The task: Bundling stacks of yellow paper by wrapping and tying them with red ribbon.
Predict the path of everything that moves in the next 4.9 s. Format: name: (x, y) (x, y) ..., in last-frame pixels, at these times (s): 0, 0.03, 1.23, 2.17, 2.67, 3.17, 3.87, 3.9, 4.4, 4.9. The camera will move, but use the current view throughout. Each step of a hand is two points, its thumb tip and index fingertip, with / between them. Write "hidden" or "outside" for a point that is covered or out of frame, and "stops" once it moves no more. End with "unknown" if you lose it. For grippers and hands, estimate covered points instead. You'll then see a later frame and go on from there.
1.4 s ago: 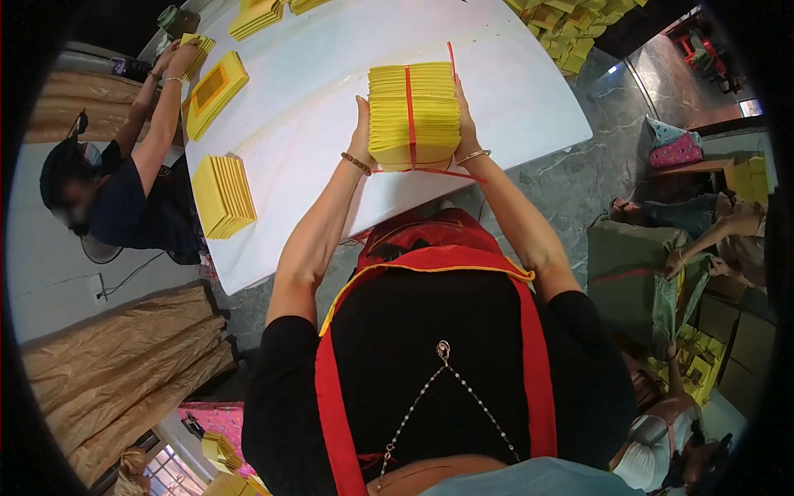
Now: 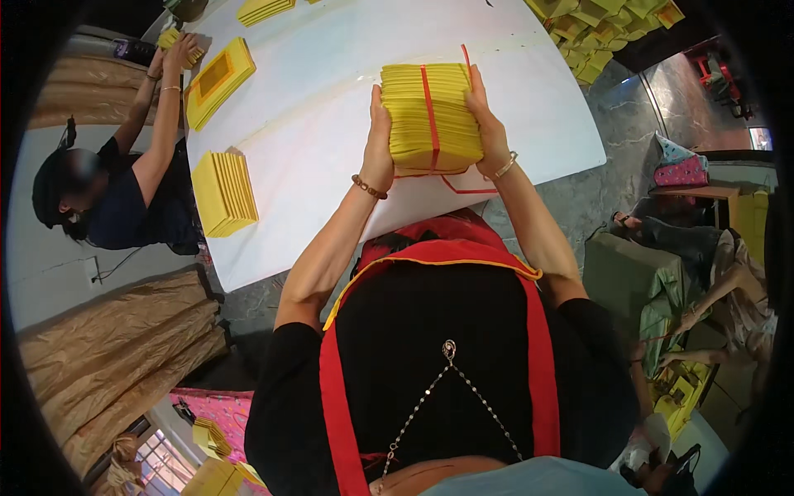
yellow paper bundle tied with red ribbon: (431, 118) (431, 119) (469, 116) (491, 100) (626, 159) (663, 212) (638, 175) (644, 186) (656, 262) (684, 297)
left hand: (375, 105)/(383, 85) (374, 107)/(384, 85) (434, 101)/(420, 117) (436, 92)/(450, 91) (570, 87)/(585, 105) (644, 166)/(645, 164) (611, 155)/(615, 133) (615, 163)/(622, 142) (562, 156)/(559, 164) (446, 119)/(452, 123)
right hand: (478, 87)/(470, 68) (480, 87)/(469, 68) (513, 120)/(514, 111) (508, 108)/(505, 97) (642, 194)/(628, 158) (645, 257)/(644, 218) (629, 216)/(623, 174) (630, 221)/(627, 180) (623, 262)/(610, 228) (669, 298)/(656, 259)

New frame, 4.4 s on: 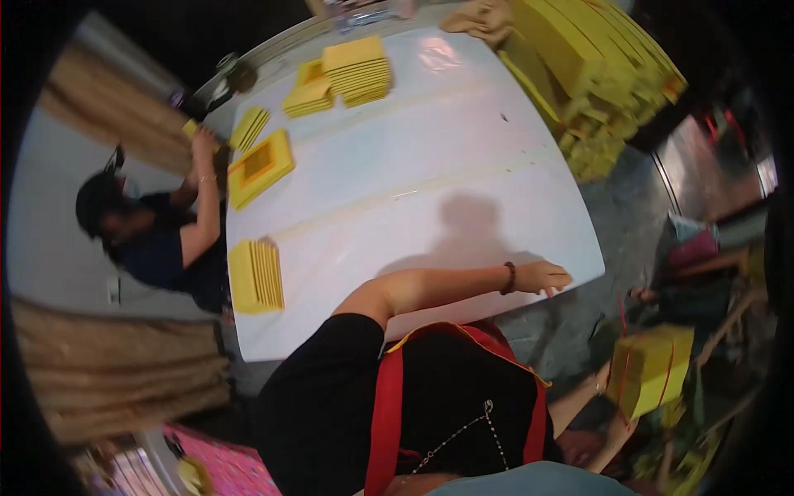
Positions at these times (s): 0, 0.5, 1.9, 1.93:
yellow paper bundle tied with red ribbon: (650, 370) (682, 392) hidden hidden
left hand: (567, 280)/(566, 283) (466, 241)/(471, 242) (296, 363)/(295, 356) (298, 371)/(296, 364)
right hand: (620, 371)/(608, 343) (666, 396)/(657, 361) (404, 240)/(402, 239) (405, 241)/(403, 239)

